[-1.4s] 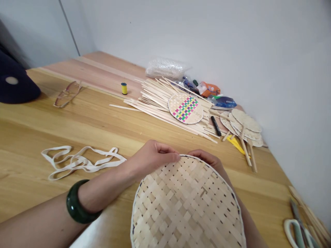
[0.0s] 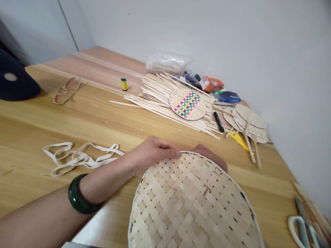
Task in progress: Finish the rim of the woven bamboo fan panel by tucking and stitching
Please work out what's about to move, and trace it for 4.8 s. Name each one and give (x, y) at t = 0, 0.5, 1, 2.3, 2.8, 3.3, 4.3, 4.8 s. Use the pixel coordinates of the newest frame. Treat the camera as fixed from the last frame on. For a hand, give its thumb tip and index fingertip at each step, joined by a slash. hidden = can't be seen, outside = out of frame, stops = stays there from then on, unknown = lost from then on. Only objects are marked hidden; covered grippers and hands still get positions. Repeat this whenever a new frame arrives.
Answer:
round woven bamboo fan panel with white rim: (193, 212) (192, 214) (195, 212) (172, 209) (170, 208) (172, 204) stops
left hand: (183, 155)/(181, 158) (184, 156)/(181, 159) (183, 154)/(181, 157) (179, 159)/(177, 164) (177, 159)/(176, 164) (179, 155)/(177, 159) stops

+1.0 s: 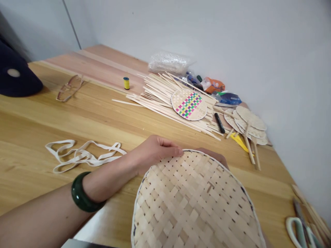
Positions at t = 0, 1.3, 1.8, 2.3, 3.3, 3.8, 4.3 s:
round woven bamboo fan panel with white rim: (197, 211) (174, 208) (171, 207) (174, 203) (173, 205) (173, 205) (174, 210)
left hand: (185, 154)/(183, 157) (181, 159)/(179, 164) (179, 158)/(177, 164) (181, 155)/(179, 159) (181, 157)/(180, 160) (181, 157)/(180, 160) (181, 163)/(181, 168)
right hand: (193, 161)/(186, 158) (204, 159)/(201, 161) (202, 163)/(198, 163) (201, 155)/(196, 154) (193, 160)/(188, 163) (193, 160)/(188, 163) (193, 165)/(190, 174)

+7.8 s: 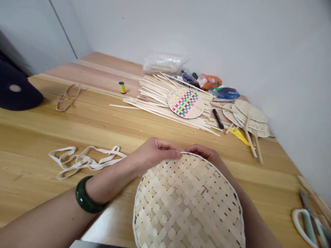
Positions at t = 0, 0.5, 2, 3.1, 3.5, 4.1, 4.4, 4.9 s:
round woven bamboo fan panel with white rim: (188, 209) (193, 211) (187, 213) (175, 206) (175, 201) stops
left hand: (184, 156)/(182, 158) (183, 156)/(181, 159) (184, 158)/(181, 162) (180, 158)/(177, 164) (179, 153)/(175, 159) stops
right hand: (185, 162)/(185, 156) (187, 161)/(186, 156) (197, 149)/(192, 145) (202, 153)/(198, 151) (201, 153)/(196, 151) (192, 157)/(189, 156) (191, 158)/(187, 157) (193, 158)/(190, 157)

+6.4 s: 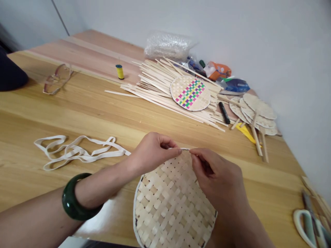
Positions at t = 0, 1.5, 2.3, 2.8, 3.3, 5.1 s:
round woven bamboo fan panel with white rim: (175, 202) (178, 206) (180, 209) (199, 223) (205, 221) (205, 212)
left hand: (183, 150)/(180, 156) (183, 151)/(181, 156) (185, 153)/(184, 158) (200, 166)/(191, 169) (198, 161)/(191, 163) (188, 145)/(187, 149)
right hand: (196, 156)/(190, 156) (194, 155)/(192, 162) (193, 154)/(193, 164) (200, 156)/(199, 166) (211, 137)/(207, 144) unknown

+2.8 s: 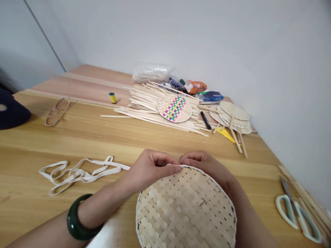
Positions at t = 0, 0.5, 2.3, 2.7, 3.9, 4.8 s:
round woven bamboo fan panel with white rim: (186, 214) (190, 211) (189, 204) (192, 207) (191, 210) (171, 209)
left hand: (183, 168)/(178, 172) (180, 164)/(178, 167) (173, 153)/(173, 156) (174, 155)/(173, 157) (176, 157)/(174, 160) (175, 163)/(172, 168)
right hand: (182, 160)/(185, 169) (189, 144)/(189, 150) unknown

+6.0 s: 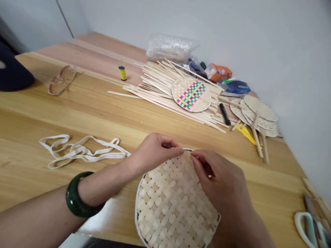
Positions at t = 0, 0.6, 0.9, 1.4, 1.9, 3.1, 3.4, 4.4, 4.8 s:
round woven bamboo fan panel with white rim: (177, 202) (177, 203) (177, 208) (179, 204) (195, 214) (193, 215) (191, 211) (178, 195) (178, 201)
left hand: (185, 151)/(182, 156) (185, 152)/(183, 158) (185, 156)/(183, 163) (185, 153)/(184, 158) (196, 158)/(190, 162) (193, 151)/(191, 149) (190, 148)/(192, 147) (183, 141)/(181, 145) (181, 144)/(177, 149)
right hand: (196, 157)/(192, 158) (195, 156)/(193, 161) (193, 159)/(192, 167) (194, 157)/(194, 164) (202, 149)/(203, 161) (196, 143)/(196, 146) (195, 141)/(196, 146) (196, 151)/(198, 159) (191, 152)/(198, 162)

